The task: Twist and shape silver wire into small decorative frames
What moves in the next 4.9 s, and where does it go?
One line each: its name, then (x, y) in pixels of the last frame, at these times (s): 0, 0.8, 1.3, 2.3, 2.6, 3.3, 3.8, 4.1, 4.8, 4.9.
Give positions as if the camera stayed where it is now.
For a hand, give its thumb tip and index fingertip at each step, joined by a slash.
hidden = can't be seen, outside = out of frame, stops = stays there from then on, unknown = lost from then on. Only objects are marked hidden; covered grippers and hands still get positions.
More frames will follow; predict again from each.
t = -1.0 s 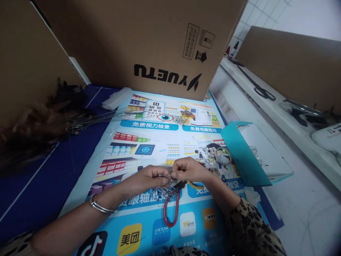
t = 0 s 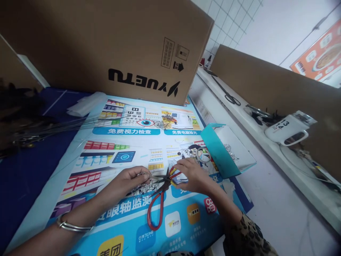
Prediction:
yellow-handled pliers: (172, 177) (178, 172) (163, 171) stops
small silver wire piece: (151, 176) (143, 167) stops
red-handled scissors: (161, 195) (157, 187) (154, 186) stops
left hand: (150, 175)/(151, 180) (142, 169)/(146, 170) (143, 168)/(145, 172) stops
right hand: (177, 185)/(174, 168) (178, 177)/(179, 171) (161, 179)/(163, 169) (161, 182)/(162, 169) (161, 182)/(163, 170) (163, 179)/(165, 171) (163, 181)/(164, 169) (164, 179)/(166, 171) (163, 179)/(163, 171) (163, 180)/(163, 171)

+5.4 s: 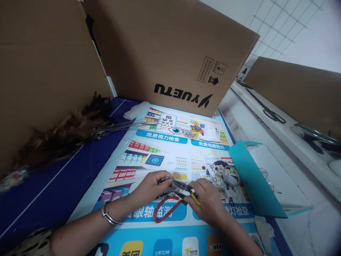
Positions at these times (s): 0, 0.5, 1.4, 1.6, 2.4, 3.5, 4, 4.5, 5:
right hand: (187, 197)/(189, 185) (187, 196)/(189, 185) (190, 194)/(189, 200) (191, 194)/(188, 201) (187, 199)/(189, 185) stops

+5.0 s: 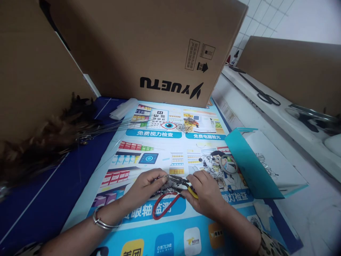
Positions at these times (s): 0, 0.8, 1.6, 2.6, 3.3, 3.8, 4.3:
left hand: (167, 178)/(168, 184) (167, 177)/(169, 182) (168, 177)/(171, 180) (166, 177)/(169, 176) (167, 177)/(169, 178) (168, 178)/(170, 183) (168, 179)/(169, 185)
right hand: (184, 192)/(186, 179) (188, 190)/(190, 177) (187, 191)/(189, 180) (185, 190)/(185, 181) (186, 189)/(185, 180) (185, 190)/(185, 183) (185, 191)/(187, 194)

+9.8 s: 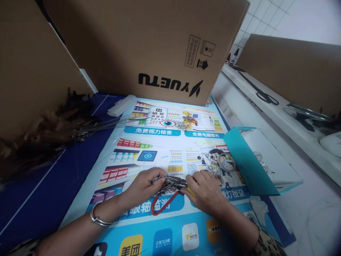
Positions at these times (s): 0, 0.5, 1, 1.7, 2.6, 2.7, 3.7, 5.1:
yellow-handled pliers: (183, 183) (183, 184) (184, 183) (183, 185) (187, 182) (187, 182) (191, 179) (186, 186)

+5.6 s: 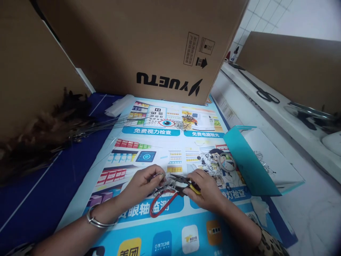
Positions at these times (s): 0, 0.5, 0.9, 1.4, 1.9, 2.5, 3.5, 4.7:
yellow-handled pliers: (188, 183) (185, 185) (189, 179) (185, 169) (177, 181) stops
small silver wire piece: (164, 175) (165, 176) (164, 173) (167, 175) (168, 182) (166, 183) (170, 193) (170, 191)
left hand: (163, 175)/(164, 180) (163, 178)/(164, 181) (164, 174)/(164, 179) (167, 178)/(169, 182) (166, 183)/(169, 184) (155, 185)/(154, 189) (163, 201)/(164, 200) (159, 199)/(164, 196)
right hand: (186, 190)/(187, 178) (184, 193)/(185, 182) (187, 187)/(188, 175) (183, 178)/(186, 164) (172, 187)/(172, 185) (182, 181)/(179, 182) (185, 184)/(182, 184) (185, 183)/(184, 185)

